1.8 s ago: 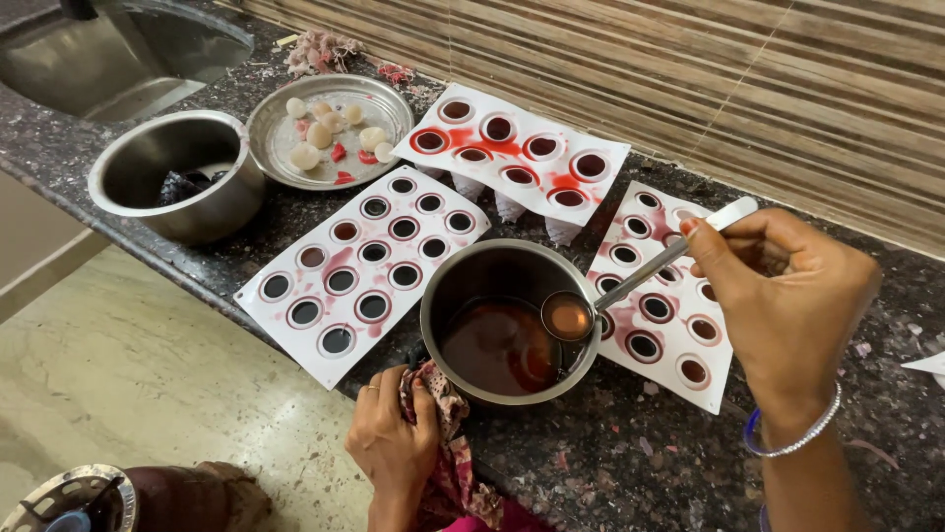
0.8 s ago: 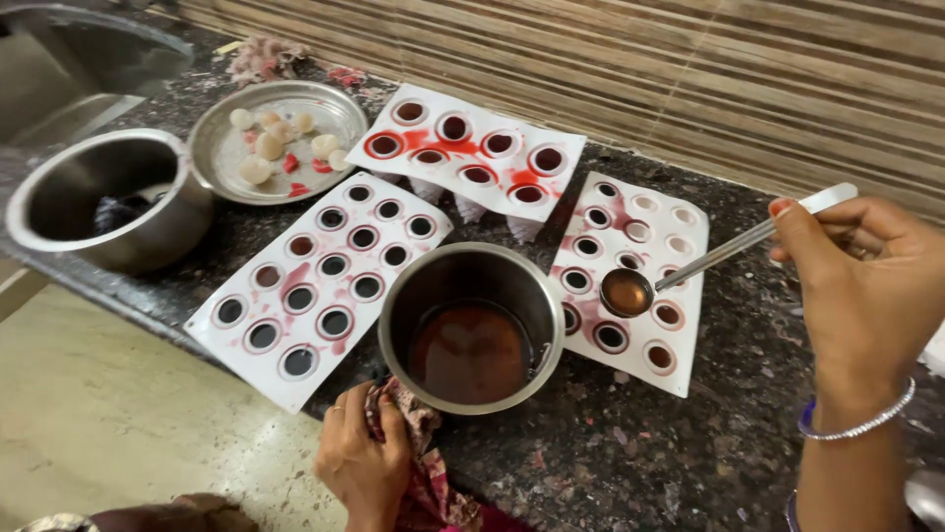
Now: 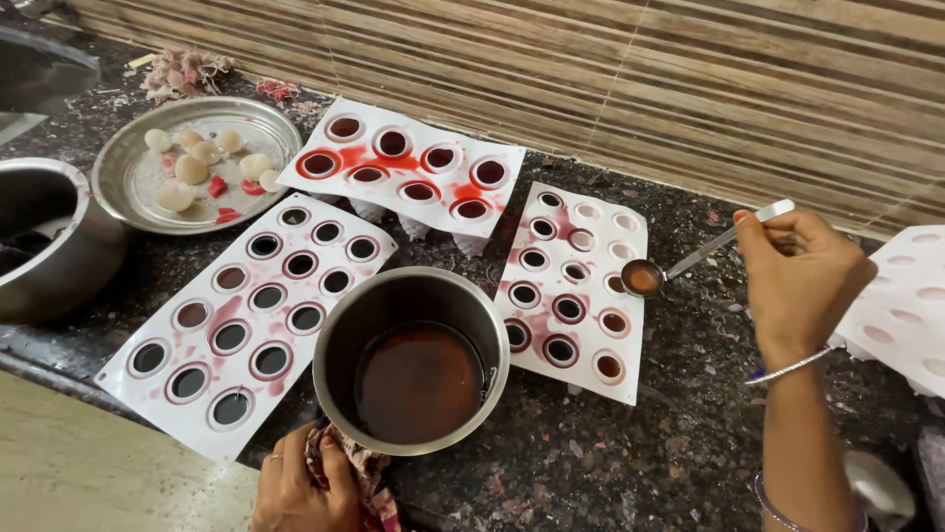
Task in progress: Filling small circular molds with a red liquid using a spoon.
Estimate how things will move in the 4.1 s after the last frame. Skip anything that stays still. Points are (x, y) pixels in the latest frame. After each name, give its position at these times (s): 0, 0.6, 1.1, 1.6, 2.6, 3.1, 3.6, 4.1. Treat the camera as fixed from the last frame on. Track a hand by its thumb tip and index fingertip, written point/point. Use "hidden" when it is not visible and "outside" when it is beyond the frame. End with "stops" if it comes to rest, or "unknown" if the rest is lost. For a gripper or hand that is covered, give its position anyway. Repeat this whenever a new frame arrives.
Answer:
small steel ladle spoon: (700, 253) (682, 252) (681, 250) (675, 252) (623, 236) (609, 260) (601, 253) (523, 284)
right hand: (750, 218)/(752, 228) (716, 224)/(724, 237) (714, 222)/(721, 236) (703, 225)/(711, 238) (653, 216)/(658, 223) (619, 260)/(632, 267) (617, 269)/(625, 264) (603, 260)/(605, 262)

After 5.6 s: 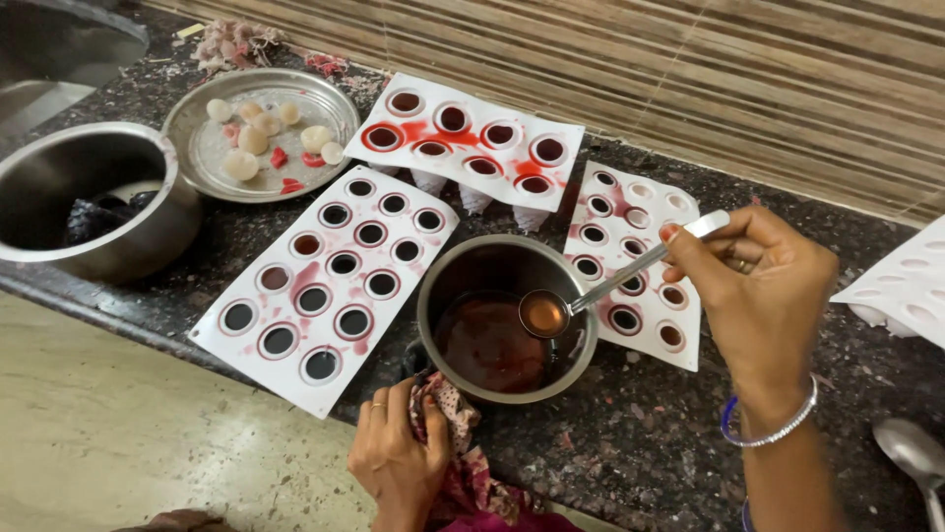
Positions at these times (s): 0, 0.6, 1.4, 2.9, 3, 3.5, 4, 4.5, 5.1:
small steel ladle spoon: (617, 278) (762, 211) (741, 197) (705, 214) (703, 214) (724, 208) (710, 211) (715, 210) (718, 217)
pink patterned cloth: (458, 440) (469, 434) (446, 421) (459, 425) (456, 427) (459, 427) stops
right hand: (676, 232)/(687, 239) (846, 153)/(857, 160) (784, 163)/(792, 175) (721, 203)/(732, 209) (721, 202)/(733, 209) (751, 186)/(764, 193) (735, 207)/(749, 212) (739, 210)/(756, 214) (738, 224)/(759, 229)

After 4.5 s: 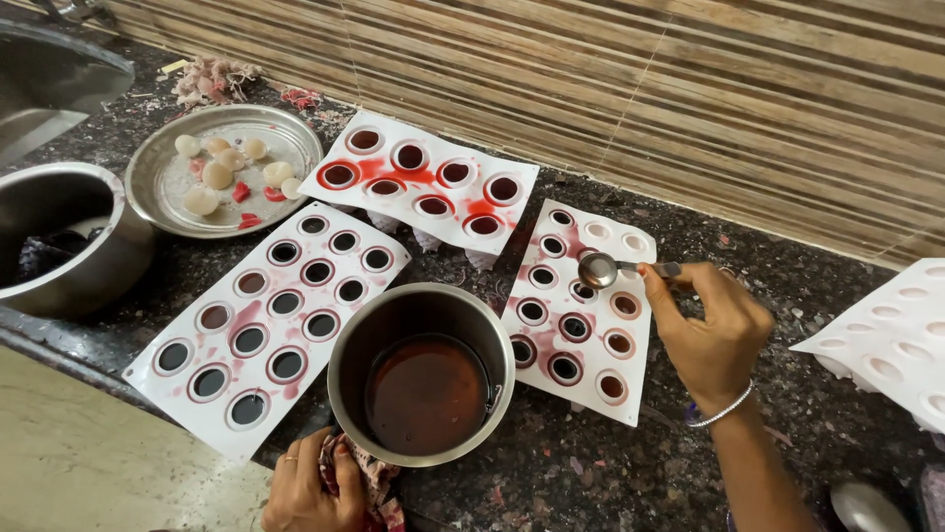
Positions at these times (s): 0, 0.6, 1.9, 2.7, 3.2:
small steel ladle spoon: (628, 267) (630, 276) (454, 340) (486, 340) (553, 314)
pink patterned cloth: (371, 479) (370, 479) (371, 490) (375, 501) outside
left hand: (337, 446)/(331, 429) (335, 448)/(330, 431) (336, 444)/(329, 431) (332, 454)/(321, 446) outside/(388, 519)
right hand: (652, 269)/(667, 274) (651, 284)/(671, 290) (471, 335)/(481, 322) (526, 290)/(535, 296) (606, 252)/(617, 260)

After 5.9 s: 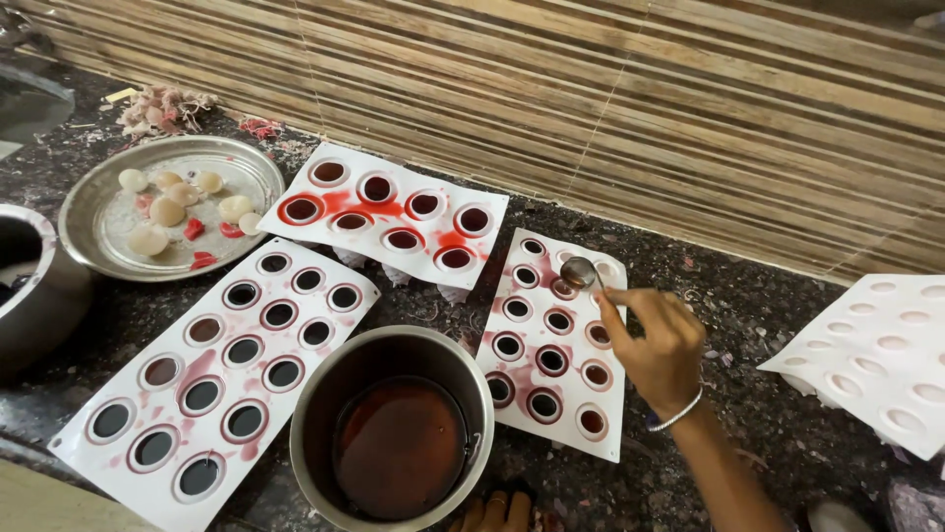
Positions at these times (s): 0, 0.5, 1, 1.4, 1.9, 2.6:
small steel ladle spoon: (596, 282) (593, 298) (580, 294) (416, 415) (432, 433) (493, 366)
pink patterned cloth: hidden (545, 521) outside outside outside outside
right hand: (604, 296)/(615, 300) (598, 337)/(601, 320) (651, 319)/(650, 308) (463, 423)/(452, 403) (456, 420)/(452, 402) (529, 314)/(533, 307)

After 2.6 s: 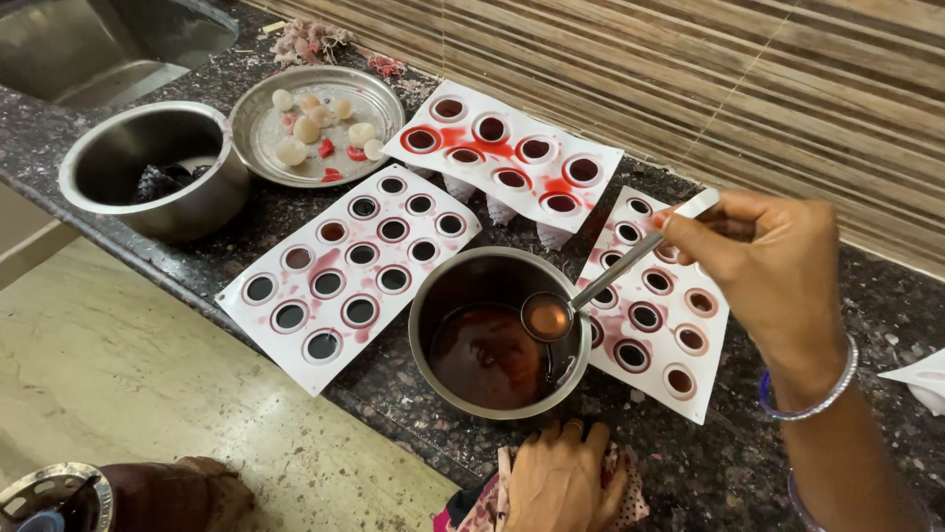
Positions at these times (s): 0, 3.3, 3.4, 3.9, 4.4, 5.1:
small steel ladle spoon: (616, 270) (738, 213) (734, 205) (549, 306) (569, 313) (682, 262)
pink patterned cloth: (543, 495) hidden (605, 468) (558, 475) (548, 475) (497, 451)
right hand: (665, 223)/(669, 218) (794, 237)/(800, 230) (812, 232)/(814, 226) (567, 321)/(565, 303) (601, 293)/(597, 288) (751, 203)/(745, 207)

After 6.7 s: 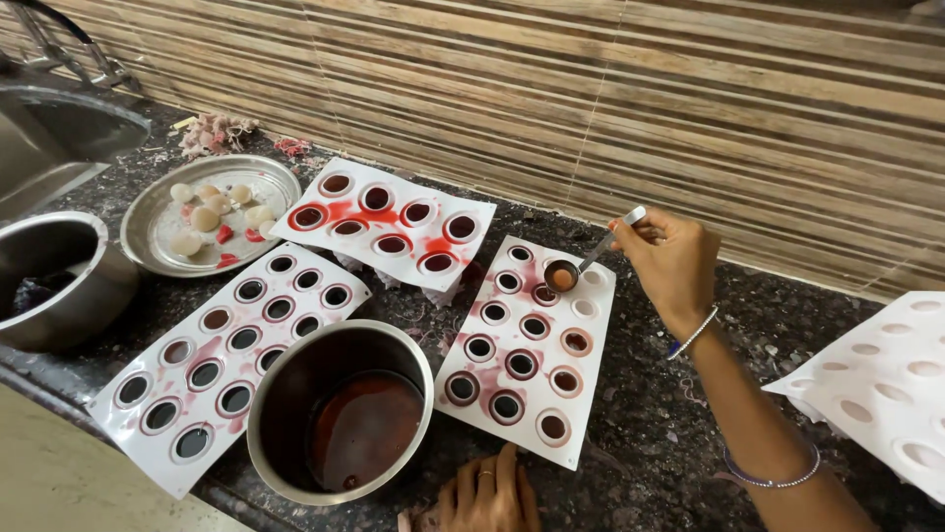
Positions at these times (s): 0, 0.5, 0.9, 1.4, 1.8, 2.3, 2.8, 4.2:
small steel ladle spoon: (596, 251) (592, 257) (636, 260) (631, 281) (618, 299) (616, 324) (460, 338) (375, 404)
left hand: (520, 480)/(508, 443) (519, 481)/(511, 448) (522, 479)/(517, 451) (522, 484)/(518, 457) (523, 482)/(518, 457) (528, 482)/(519, 466) (525, 486)/(519, 476) (533, 489)/(517, 474)
right hand: (618, 221)/(619, 226) (614, 229)/(618, 232) (666, 230)/(668, 231) (659, 267)/(663, 264) (632, 304)/(637, 298) (620, 340)/(624, 332) (517, 322)/(514, 317) (381, 385)/(391, 365)

